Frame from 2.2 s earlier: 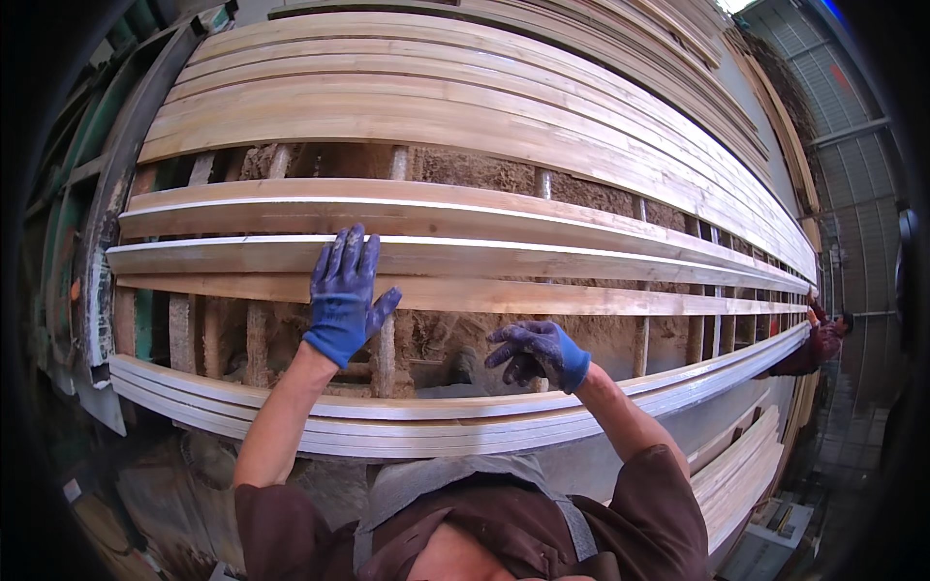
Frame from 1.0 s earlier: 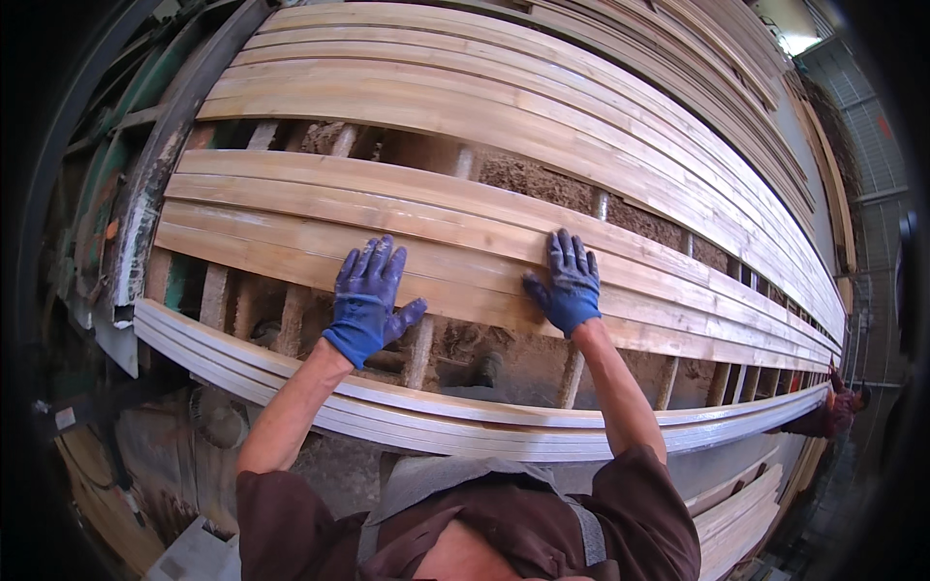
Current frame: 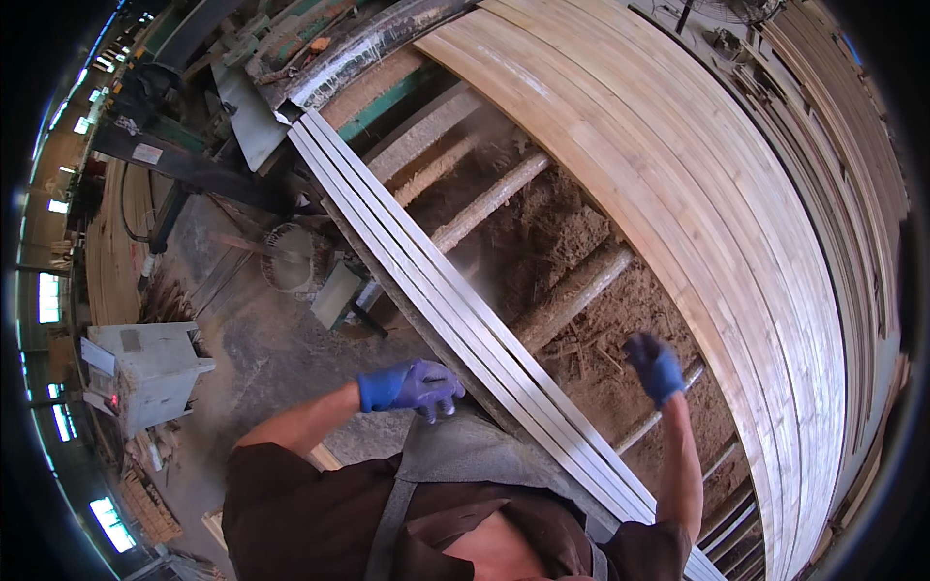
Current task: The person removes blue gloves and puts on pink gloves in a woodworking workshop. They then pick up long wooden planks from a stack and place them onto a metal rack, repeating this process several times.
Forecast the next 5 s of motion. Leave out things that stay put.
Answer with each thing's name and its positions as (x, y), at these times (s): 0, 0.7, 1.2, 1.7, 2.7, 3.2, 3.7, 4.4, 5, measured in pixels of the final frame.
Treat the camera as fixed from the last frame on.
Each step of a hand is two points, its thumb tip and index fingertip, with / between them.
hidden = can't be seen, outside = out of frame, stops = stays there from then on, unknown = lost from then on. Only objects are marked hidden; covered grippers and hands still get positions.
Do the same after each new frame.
second bunch of long wooden planks: (487, 356) (628, 292) (634, 299) (594, 331) (560, 307) (592, 317) (591, 322) (535, 307) (535, 307)
left hand: (453, 393)/(460, 395) (541, 297)/(546, 312) (517, 195)/(549, 202) (489, 247)/(508, 250) (504, 274)/(505, 287) (528, 272)/(540, 282) (536, 263)/(537, 280) (409, 373)/(428, 378) (347, 456)/(364, 453)
right hand: (627, 346)/(628, 340) (655, 405)/(639, 399) (661, 384)/(653, 357) (624, 426)/(616, 399) (622, 422)/(599, 409) (640, 397)/(623, 383) (631, 387)/(619, 382) (554, 408)/(556, 399) (530, 419)/(540, 400)

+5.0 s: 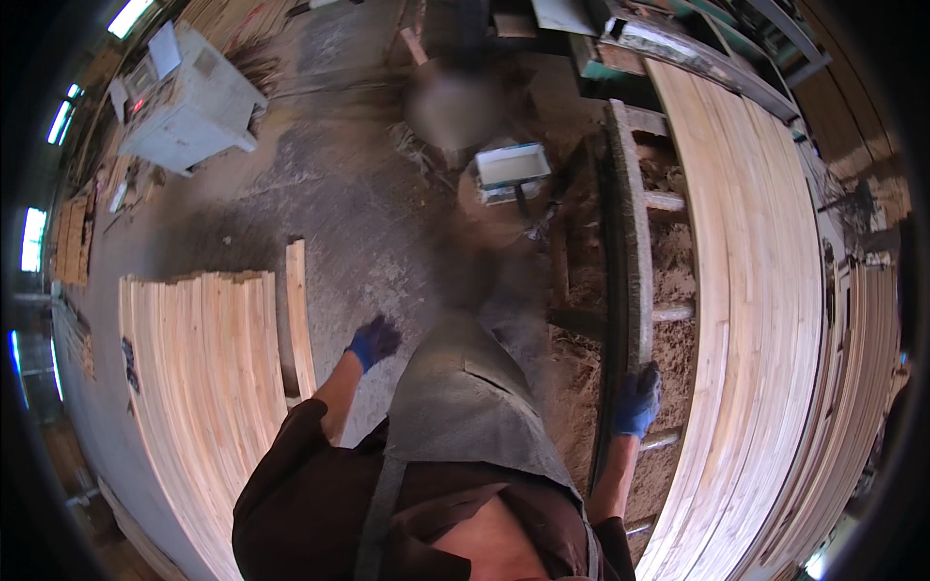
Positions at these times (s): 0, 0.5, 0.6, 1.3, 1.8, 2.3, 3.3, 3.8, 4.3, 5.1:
blue rubber-coated glove: hidden hidden hidden hidden hidden hidden hidden hidden (157, 170) (121, 198)
left hand: (378, 313)/(394, 323) (359, 209)/(417, 208) (355, 200)/(415, 198) (367, 214)/(399, 195) (417, 238)/(413, 222) (274, 231)/(298, 213) (177, 184)/(186, 180) (163, 181)/(171, 184) (140, 193)/(147, 193) (114, 221)/(120, 221)
right hand: (637, 373)/(649, 363) (558, 302)/(545, 293) (537, 278)/(513, 273) (370, 250)/(360, 229) (416, 259)/(411, 258) (281, 251)/(285, 239) (175, 164)/(174, 185) (159, 171)/(161, 181) (152, 179)/(150, 183) (118, 185)/(121, 184)

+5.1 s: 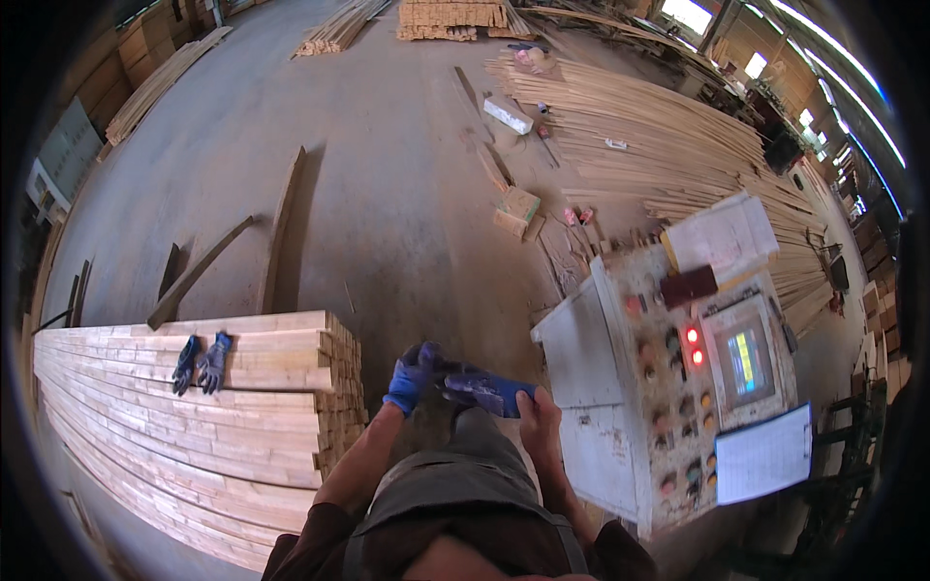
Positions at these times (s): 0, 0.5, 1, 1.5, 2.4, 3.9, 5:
blue rubber-coated glove: (487, 392) (481, 209) (440, 136) hidden hidden (500, 50) (561, 63)
blue rubber-coated glove: hidden hidden (415, 137) (417, 82) (425, 41) (451, 20) (551, 47)
left hand: (431, 348)/(437, 348) (413, 161)/(460, 165) (427, 108)/(447, 121) (442, 68)/(446, 72) (410, 35)/(412, 40) (451, 17)/(449, 18) (547, 46)/(547, 47)
right hand: (521, 397)/(523, 405) (493, 177)/(480, 186) (447, 120)/(449, 125) (440, 77)/(444, 80) (443, 40)/(445, 43) (506, 48)/(506, 50) (556, 61)/(558, 63)

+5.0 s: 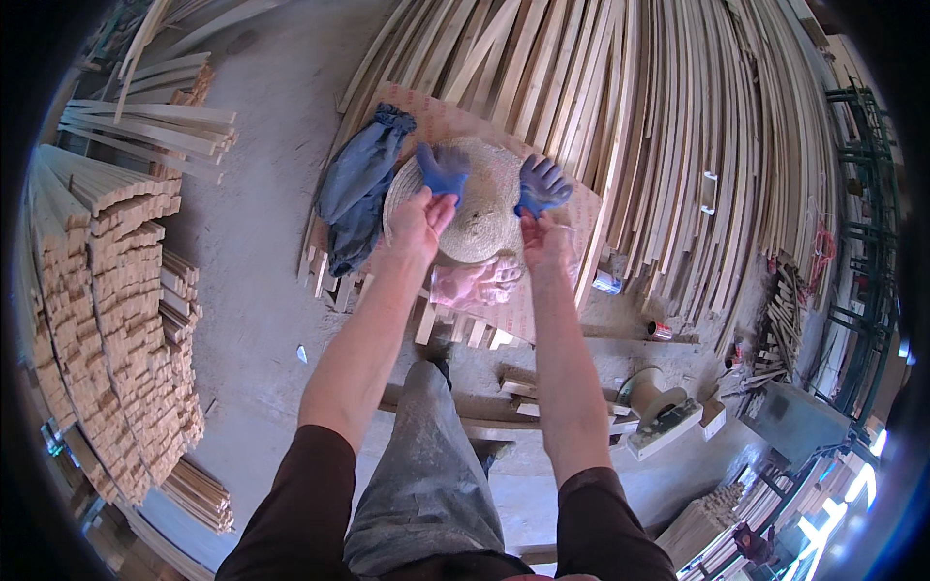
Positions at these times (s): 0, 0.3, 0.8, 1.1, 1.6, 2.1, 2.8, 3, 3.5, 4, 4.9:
blue rubber-coated glove: (541, 186) (525, 203) stops
blue rubber-coated glove: (443, 173) (455, 184) stops
pink knit glove: (465, 283) (465, 283) (465, 283) (465, 283) (470, 283) (513, 374) outside outside (659, 573) outside (489, 353)
pink knit glove: (496, 277) (496, 277) (496, 277) (496, 277) (498, 277) (518, 392) outside outside outside (596, 568) (522, 560)
left hand: (427, 189)/(436, 192) (448, 213)/(459, 215) (444, 232)/(454, 236) (438, 294)/(435, 294) (446, 285)/(435, 273) (499, 399)/(493, 388) (636, 580)/(649, 570) outside/(660, 579) (665, 567)/(665, 563) outside (476, 346)/(480, 334)
right hand: (543, 218)/(543, 209) (528, 228)/(518, 225) (536, 234)/(523, 234) (508, 288)/(502, 288) (482, 391)/(478, 396) (516, 447)/(519, 435) outside outside outside (595, 576)/(595, 573) (537, 565)/(530, 566)

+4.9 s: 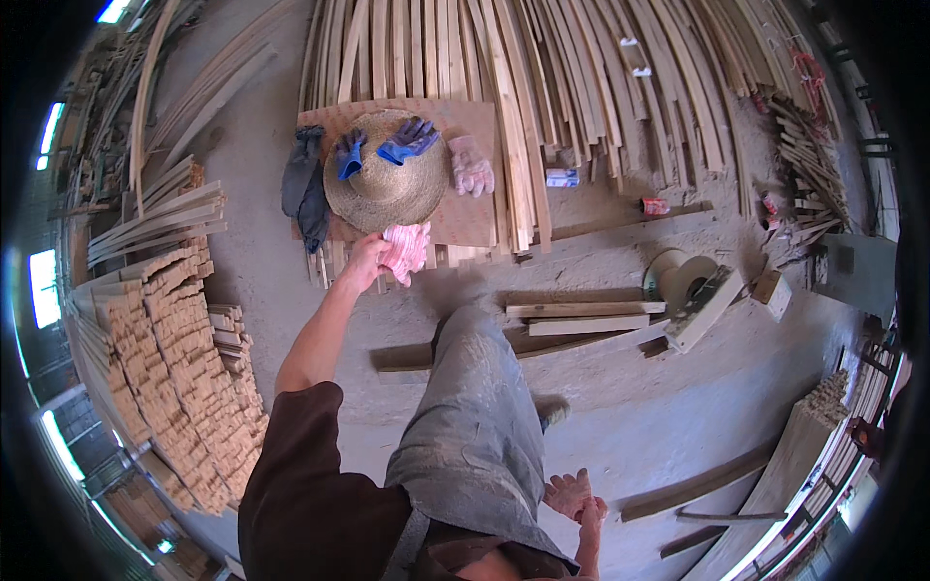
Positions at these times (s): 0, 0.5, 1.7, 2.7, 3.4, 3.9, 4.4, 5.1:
pink knit glove: (405, 250) (411, 218) stops
pink knit glove: (568, 494) (524, 515) (488, 509) hidden (547, 459) (620, 413) (548, 463) (572, 488)
pink knit glove: (471, 166) (471, 166) (557, 160) (556, 174) (538, 209) (525, 252) (566, 401) (621, 464)
left hand: (389, 246)/(395, 239) (442, 192)/(434, 194) (511, 178)/(511, 162) (541, 164)/(533, 152) (530, 197)/(529, 195) (480, 248)/(482, 245) (504, 398)/(506, 392) (608, 468)/(606, 457)
right hand: (589, 498)/(584, 501) (540, 525)/(536, 527) (491, 518)/(495, 519) (537, 462)/(538, 468) (552, 458)/(544, 460) (621, 438)/(623, 427) (552, 490)/(559, 487) (579, 491)/(581, 483)

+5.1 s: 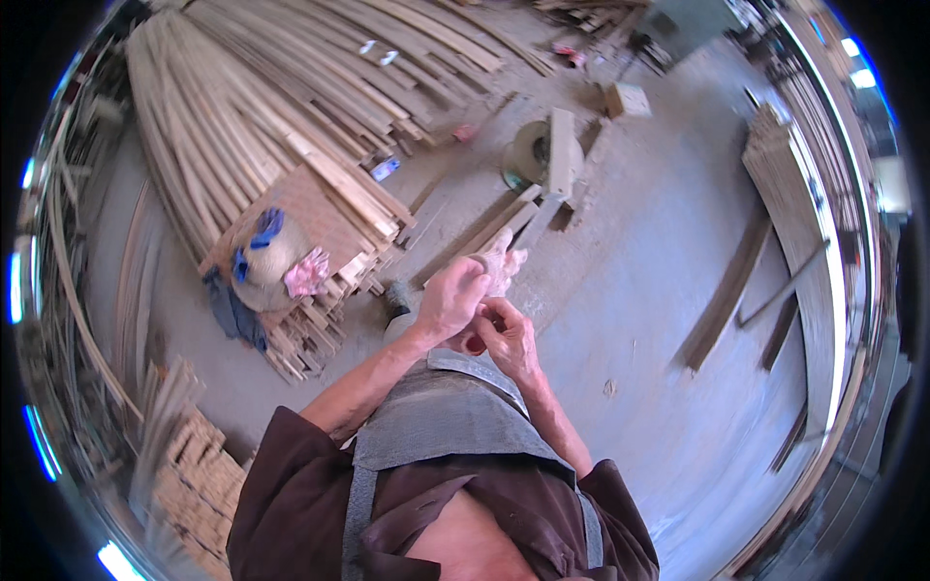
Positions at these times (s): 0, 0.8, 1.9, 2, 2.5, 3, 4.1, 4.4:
pink knit glove: (480, 320) (649, 374) (791, 236) (798, 225) (799, 155) (789, 104) (786, 77) (793, 55)
pink knit glove: (494, 269) (653, 378) (790, 231) (793, 223) (790, 157) (782, 97) (778, 57) (785, 47)
left hand: (485, 280)/(481, 276) (673, 362)/(671, 364) (796, 225)/(792, 224) (801, 223)/(795, 218) (795, 150)/(790, 154) (792, 110)/(788, 109) (792, 77)/(789, 74) (797, 66)/(795, 64)
right hand: (485, 316)/(480, 308) (655, 338)/(649, 337) (796, 240)/(795, 239) (799, 225)/(797, 225) (805, 149)/(804, 148) (795, 107)/(784, 103) (778, 75)/(776, 75) (791, 48)/(787, 46)

